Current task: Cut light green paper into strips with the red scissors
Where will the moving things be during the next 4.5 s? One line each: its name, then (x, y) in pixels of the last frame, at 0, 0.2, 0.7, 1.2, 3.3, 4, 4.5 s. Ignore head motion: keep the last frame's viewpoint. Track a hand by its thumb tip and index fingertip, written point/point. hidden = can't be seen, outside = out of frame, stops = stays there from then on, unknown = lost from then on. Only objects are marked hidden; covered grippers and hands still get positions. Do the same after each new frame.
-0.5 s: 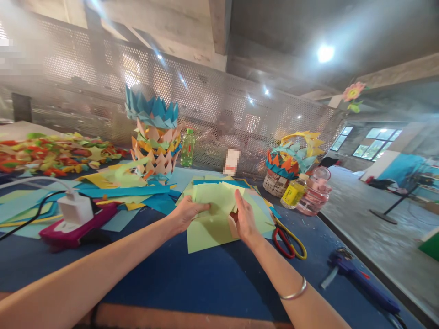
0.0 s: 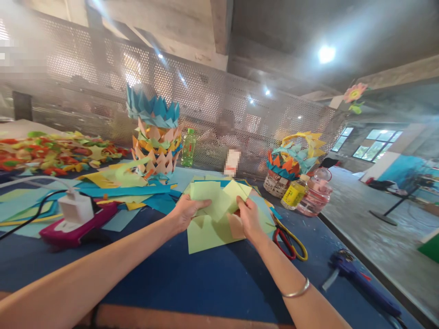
stack of light green paper squares: (206, 197) (206, 198) (205, 198) (209, 198) (215, 206) (209, 203) (223, 234)
pale pink paper square: (236, 227) (236, 227) (236, 227) (236, 227) (236, 227) (236, 227) (251, 237)
left hand: (216, 201)/(211, 197) (216, 203)/(212, 198) (215, 200)/(210, 197) (212, 192)/(210, 196) (218, 199)/(210, 192) (218, 202)/(213, 198) (226, 228)/(231, 216)
right hand: (239, 197)/(235, 202) (227, 206)/(223, 202) (242, 197)/(240, 203) (232, 199)/(229, 208) (222, 202)/(220, 214) (230, 199)/(228, 201) (235, 223)/(238, 218)

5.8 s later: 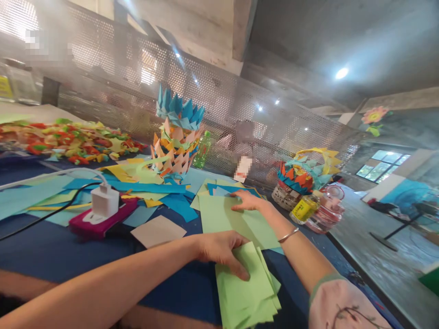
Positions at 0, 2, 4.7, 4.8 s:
stack of light green paper squares: (248, 287) (154, 218) stops
pale pink paper square: (158, 233) (158, 233) (225, 255) (226, 263)
large light green paper sheet: (237, 222) hidden (242, 231) (242, 231)
right hand: (232, 209)/(230, 195) (274, 204)/(274, 199) (266, 272)/(240, 251) (269, 279)/(241, 257)

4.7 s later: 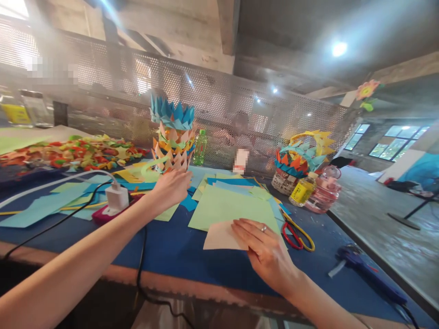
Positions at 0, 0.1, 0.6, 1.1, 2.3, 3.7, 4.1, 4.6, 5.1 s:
small light green paper square: (261, 194) (261, 194) (261, 194) (261, 194) (261, 194) (261, 194) (259, 192) (257, 190) (218, 200)
pale pink paper square: (225, 237) (226, 243) (239, 215) (232, 174) (226, 182) (175, 205) stops
left hand: (190, 187)/(194, 179) (199, 194)/(203, 188) (238, 209)/(238, 206) (233, 229)/(239, 215) (237, 235)/(239, 224) (234, 232)/(235, 223) (235, 229)/(239, 222) (235, 229)/(240, 221) (224, 191)/(222, 194)
right hand: (255, 242)/(231, 226) (258, 247)/(232, 231) (261, 218)/(245, 205) (247, 179)/(240, 176) (226, 185)/(229, 185) (198, 199)/(179, 195) (251, 193)/(248, 190) (267, 192)/(264, 196) (231, 208)/(223, 201)

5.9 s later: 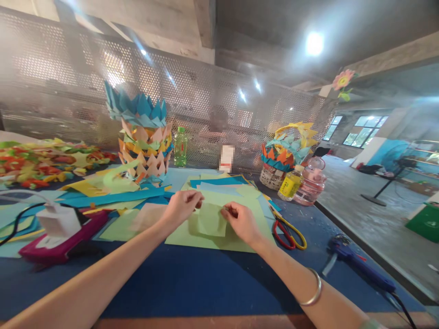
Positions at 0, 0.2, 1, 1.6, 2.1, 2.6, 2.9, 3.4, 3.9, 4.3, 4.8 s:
small light green paper square: (212, 216) (210, 222) (211, 223) (213, 220) (211, 220) (210, 220) (212, 222) (207, 223) stops
large light green paper sheet: (223, 221) (223, 221) (224, 215) (231, 210) (228, 200) (224, 190) (235, 207) (234, 209) (233, 208) stops
left hand: (202, 195)/(202, 203) (183, 195)/(188, 190) (195, 192)/(188, 185) (207, 201)/(207, 205) unknown

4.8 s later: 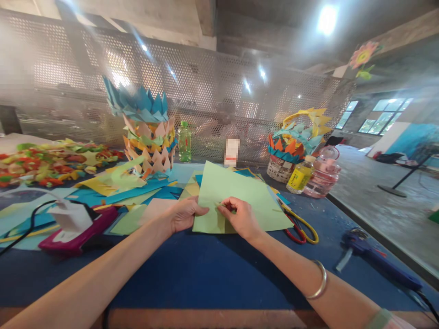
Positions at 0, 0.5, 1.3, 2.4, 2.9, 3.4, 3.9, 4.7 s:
small light green paper square: (209, 218) (209, 218) (208, 217) (205, 213) (205, 213) (205, 208) (204, 206) (214, 207)
large light green paper sheet: (238, 199) (238, 199) (233, 197) (230, 197) (238, 195) (234, 188) (228, 186) (235, 174)
left hand: (214, 212)/(220, 201) (213, 212)/(220, 200) (209, 211)/(213, 201) (208, 210)/(213, 197) (211, 207)/(217, 198) (208, 205)/(212, 193) (206, 203)/(210, 190) (215, 200)/(216, 188)
right hand: (220, 207)/(221, 211) (220, 207)/(221, 209) (214, 220)/(216, 215) (247, 199)/(245, 201) (228, 162)/(231, 160) (224, 169)/(224, 165) (262, 206)/(263, 214) (225, 207)/(225, 208)

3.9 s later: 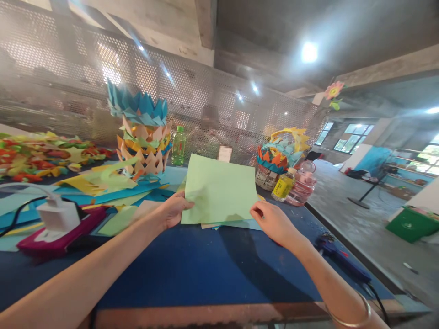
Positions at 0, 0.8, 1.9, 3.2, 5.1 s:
small light green paper square: (197, 209) (208, 210) (198, 212) (200, 213) (210, 238)
large light green paper sheet: (220, 191) (228, 180) (218, 182) (219, 180) (229, 210)
red and yellow scissors: (282, 228) (282, 228) (271, 219) (232, 255) (279, 290)
left hand: (199, 207)/(203, 194) (209, 203)/(210, 193) (205, 194)/(199, 190) (206, 193)/(200, 190) (221, 217)/(213, 215)
right hand: (251, 211)/(251, 218) (217, 210)/(217, 211) (260, 232)/(258, 232) (231, 248)/(224, 247) (256, 289)/(266, 268)

